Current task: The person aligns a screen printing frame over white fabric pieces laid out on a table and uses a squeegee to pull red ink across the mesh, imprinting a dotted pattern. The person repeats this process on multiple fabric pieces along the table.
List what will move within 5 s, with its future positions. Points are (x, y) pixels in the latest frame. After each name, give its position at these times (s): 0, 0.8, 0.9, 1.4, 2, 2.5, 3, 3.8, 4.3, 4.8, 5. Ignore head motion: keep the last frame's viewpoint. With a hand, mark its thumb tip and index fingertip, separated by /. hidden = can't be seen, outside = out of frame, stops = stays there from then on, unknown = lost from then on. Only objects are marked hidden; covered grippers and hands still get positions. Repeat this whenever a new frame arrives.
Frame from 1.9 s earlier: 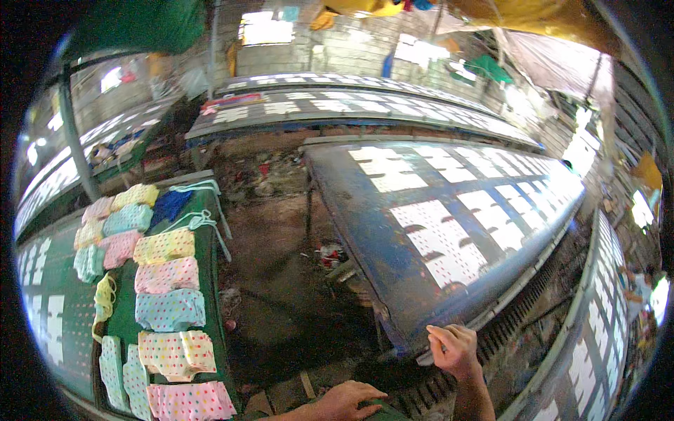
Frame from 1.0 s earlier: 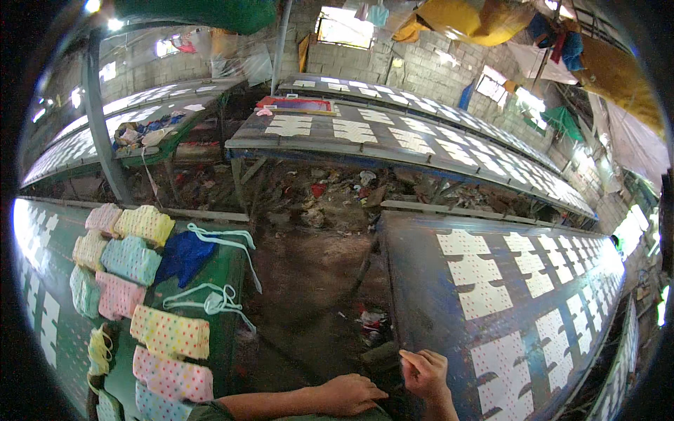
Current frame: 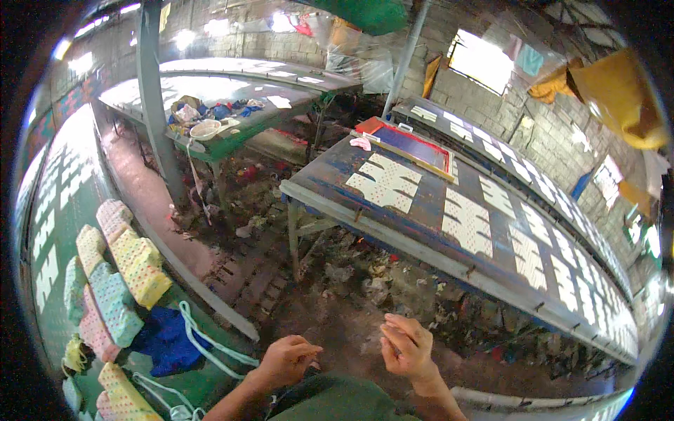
pink cloth rag: (361, 142) (361, 142) (361, 142) (361, 142) (361, 142) (361, 142) (363, 147) (364, 115) (373, 118) (355, 126) (357, 141)
left hand: (313, 357)/(320, 350) (282, 236)/(283, 224) (280, 219)/(278, 210) (249, 176)/(248, 175) (253, 127)/(255, 126) (293, 111)/(295, 109) (330, 112)/(336, 108) (372, 113)/(373, 116) (374, 116)/(381, 120) (353, 116)/(369, 116) (356, 120)/(372, 115)
right hand: (385, 337)/(382, 328) (339, 188)/(334, 175) (331, 176)/(326, 162) (299, 141)/(300, 124) (295, 145)/(303, 130) (346, 146)/(357, 141) (361, 149)/(365, 152) (356, 102)/(379, 110) (360, 93)/(385, 99) (355, 127)/(372, 124) (360, 137)/(367, 141)

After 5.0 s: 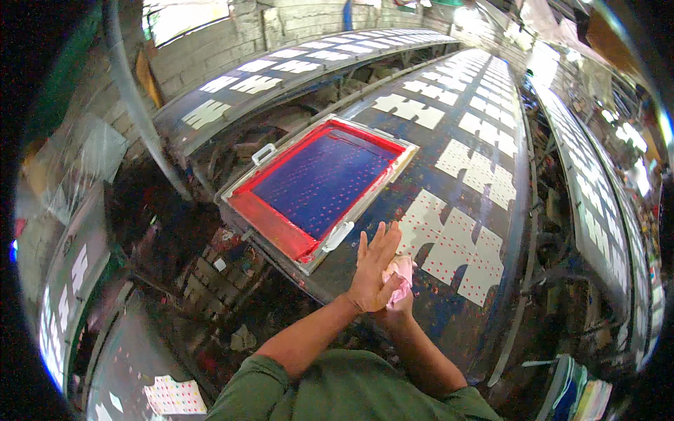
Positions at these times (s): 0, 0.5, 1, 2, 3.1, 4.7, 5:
pink cloth rag: (399, 278) (414, 279) (375, 293) stops
red and blue screen printing frame: (319, 186) (319, 186) (319, 186) (319, 186) (319, 186) (269, 123) (310, 124)
left hand: (401, 275)/(397, 232) (339, 287)/(341, 252) (218, 266)/(210, 247) (257, 173)/(257, 166) (254, 155)/(255, 151) (226, 107)/(228, 109) (270, 97)/(274, 97)
right hand: (395, 271)/(383, 256) (414, 277)/(407, 274) (349, 276)/(362, 259) (367, 262)/(378, 263) (363, 241)/(361, 236) (239, 162)/(263, 155) (267, 192)/(301, 193)

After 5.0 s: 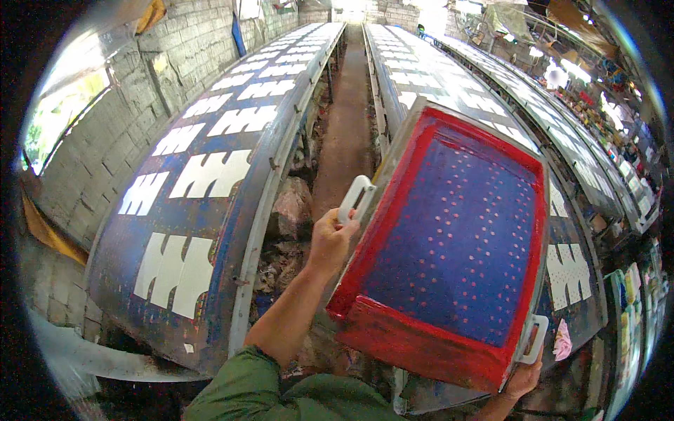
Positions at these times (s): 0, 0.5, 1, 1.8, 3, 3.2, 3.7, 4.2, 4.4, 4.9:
red and blue screen printing frame: (448, 242) (506, 267) (490, 233) (410, 144) (395, 81) (392, 77) (379, 60) (370, 49) (371, 46) (382, 45)
left hand: (355, 222)/(354, 216) (448, 233)/(444, 228) (426, 211)/(424, 208) (341, 148)/(341, 148) (357, 84)/(356, 86) (358, 80)/(358, 82) (352, 64)/(352, 66) (347, 54)/(346, 55) (352, 49)/(351, 51) (366, 44)/(366, 46)

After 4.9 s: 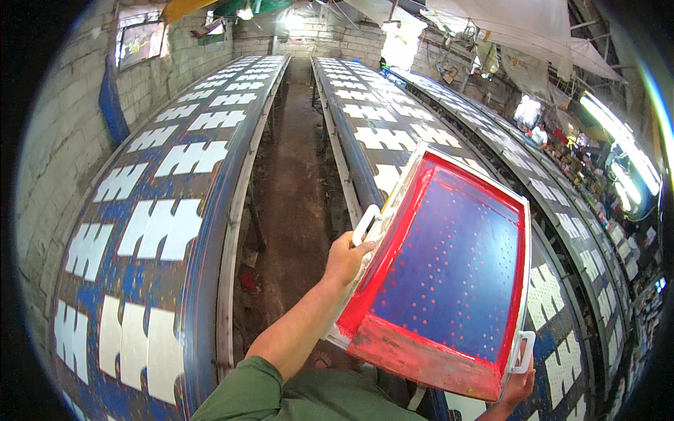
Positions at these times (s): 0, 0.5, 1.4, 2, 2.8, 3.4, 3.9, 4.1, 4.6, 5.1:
red and blue screen printing frame: (444, 269) (397, 168) (364, 109) (346, 89) (332, 77) (324, 68) (319, 63) (316, 60) stops
left hand: (373, 242)/(368, 238) (341, 157)/(340, 157) (329, 105)/(329, 106) (317, 89)/(318, 90) (312, 74)/(311, 75) (309, 68)/(309, 69) (304, 64)/(304, 64) (301, 61)/(301, 62) (302, 58)/(301, 59) (307, 57)/(307, 58)
right hand: (538, 369)/(530, 344) (496, 241)/(487, 230) (416, 139)/(416, 138) (382, 103)/(387, 107) (369, 88)/(372, 89) (348, 72)/(352, 74) (342, 66)/(344, 68) (339, 63)/(340, 64) (335, 58)/(336, 61) (333, 58)/(335, 60)

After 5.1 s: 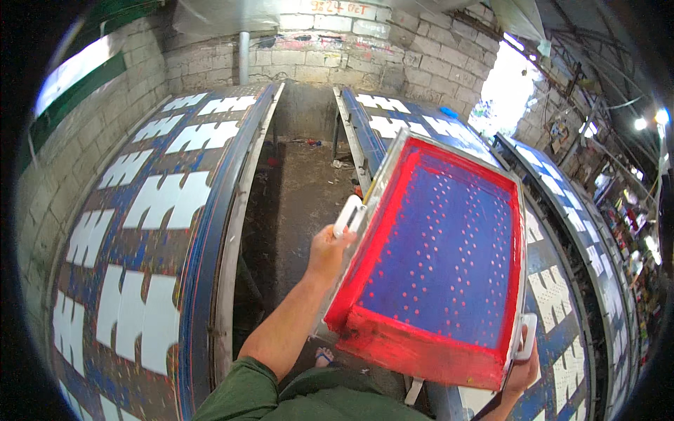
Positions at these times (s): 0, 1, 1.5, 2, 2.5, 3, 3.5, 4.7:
red and blue screen printing frame: (437, 255) (363, 107) (352, 90) (357, 86) (373, 87) (380, 95) (380, 100) (377, 104)
left hand: (351, 234)/(351, 232) (308, 107)/(310, 108) (302, 85)/(302, 87) (322, 81)/(324, 82) (348, 77)/(349, 79) (370, 87)/(371, 89) (373, 92)/(373, 93) (366, 95)/(366, 96)
right hand: (540, 352)/(531, 326) (427, 137)/(426, 138) (392, 104)/(393, 107) (381, 96)/(387, 102) (383, 99)/(391, 105) (376, 102)/(385, 110) (370, 106)/(377, 113) (363, 110)/(372, 116)

